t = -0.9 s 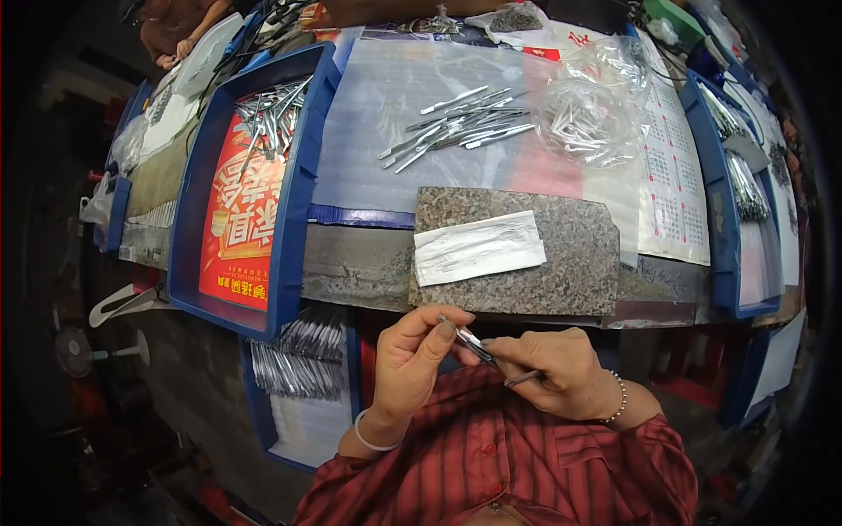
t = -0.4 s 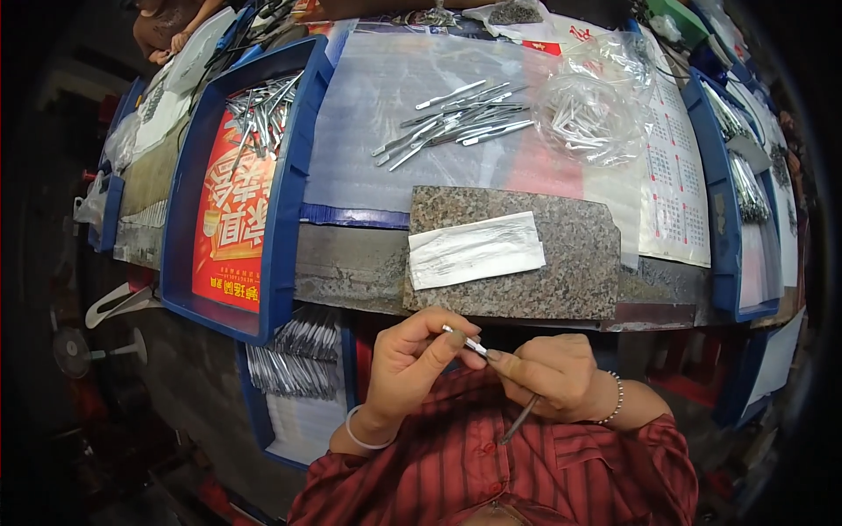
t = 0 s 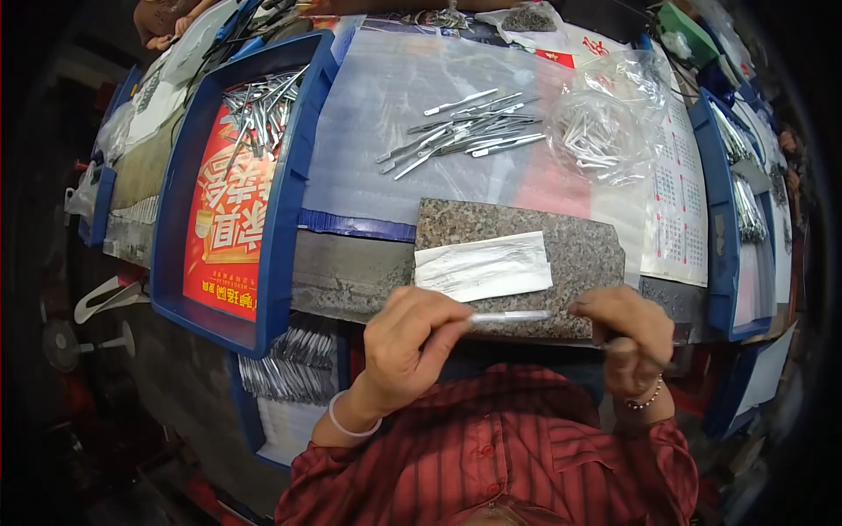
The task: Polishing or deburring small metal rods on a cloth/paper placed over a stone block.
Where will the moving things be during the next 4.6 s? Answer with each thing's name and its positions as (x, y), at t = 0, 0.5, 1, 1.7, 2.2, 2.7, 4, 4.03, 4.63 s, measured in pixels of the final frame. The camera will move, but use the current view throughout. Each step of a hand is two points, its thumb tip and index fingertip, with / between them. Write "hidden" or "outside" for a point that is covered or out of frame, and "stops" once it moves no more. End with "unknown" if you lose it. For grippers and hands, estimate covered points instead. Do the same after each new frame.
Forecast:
slim shiny metal rod: (504, 317) (487, 288) (494, 285) (471, 291) (472, 294) (473, 289) (492, 316) (490, 318) (500, 358)
dark metal tool with thick handle: (634, 350) (579, 324) (602, 273) (565, 335) (567, 281) (574, 292) (598, 303) (591, 300) (594, 327)
left hand: (462, 320)/(462, 314) (459, 306)/(459, 289) (462, 303)/(463, 290) (436, 301)/(438, 287) (438, 298)/(441, 287) (437, 299)/(438, 288) (428, 331)/(426, 329) (431, 336)/(429, 335) (454, 369)/(452, 366)
right hand: (582, 351)/(573, 311) (538, 317)/(536, 290) (589, 270)/(551, 243) (492, 317)/(487, 287) (522, 272)/(507, 268) (536, 284)/(516, 274) (577, 315)/(554, 304) (568, 316)/(547, 307) (543, 350)/(537, 343)

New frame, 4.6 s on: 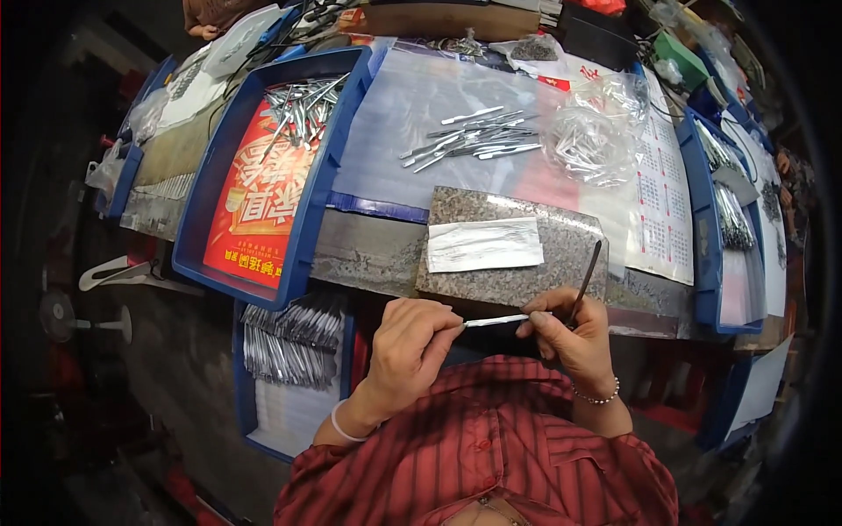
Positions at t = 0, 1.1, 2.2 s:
slim shiny metal rod: (496, 320) hidden (296, 371)
dark metal tool with thick handle: (580, 295) (499, 321) (458, 356)
left hand: (455, 329)/(454, 322) (300, 367)/(299, 366) (289, 379)/(295, 381)
right hand: (535, 315)/(530, 309) (471, 334)/(464, 325) (454, 367)/(451, 354)

